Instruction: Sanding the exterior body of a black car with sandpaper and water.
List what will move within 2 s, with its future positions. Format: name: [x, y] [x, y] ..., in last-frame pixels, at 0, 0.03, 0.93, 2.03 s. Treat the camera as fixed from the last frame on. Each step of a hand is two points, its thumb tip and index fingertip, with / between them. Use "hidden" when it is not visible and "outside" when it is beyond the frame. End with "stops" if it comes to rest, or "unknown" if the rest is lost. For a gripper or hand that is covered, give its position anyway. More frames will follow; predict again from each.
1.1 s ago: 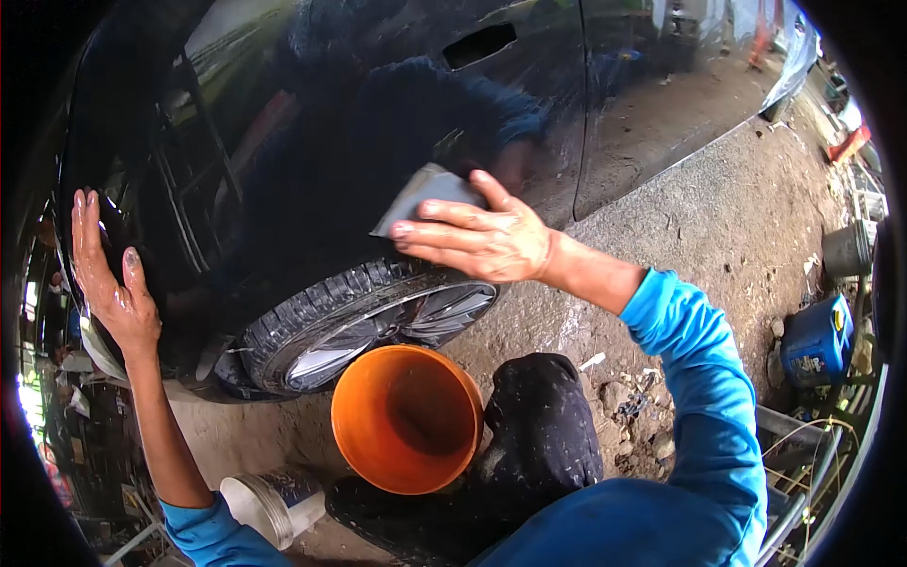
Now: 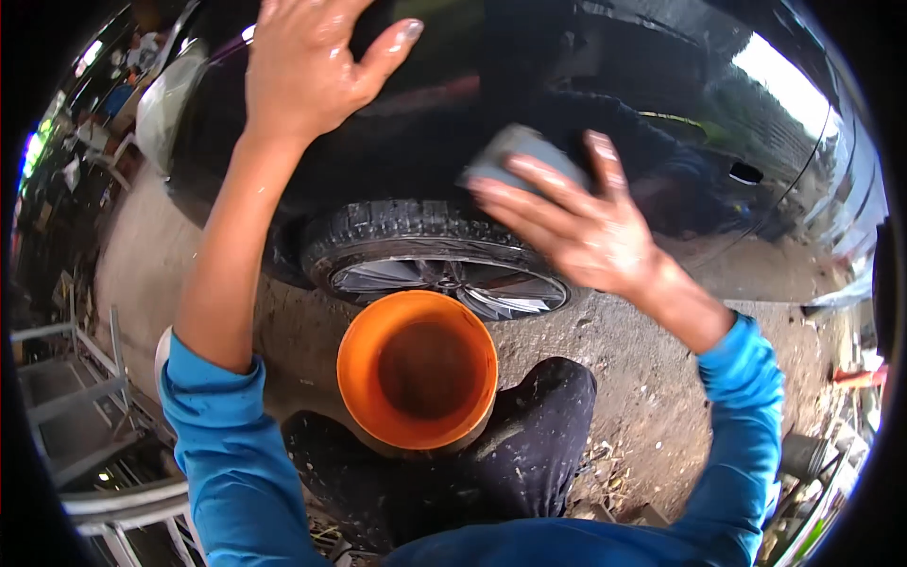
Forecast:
gray sandpaper sheet: [522, 167] [491, 159] [323, 165] [245, 148]
left hand: [398, 27]/outside [396, 27]/outside [246, 214]/[212, 193] [284, 330]/[243, 289]
right hand: [540, 234]/[494, 199] [524, 230]/[474, 197] [374, 206]/[330, 194] [277, 192]/[250, 168]

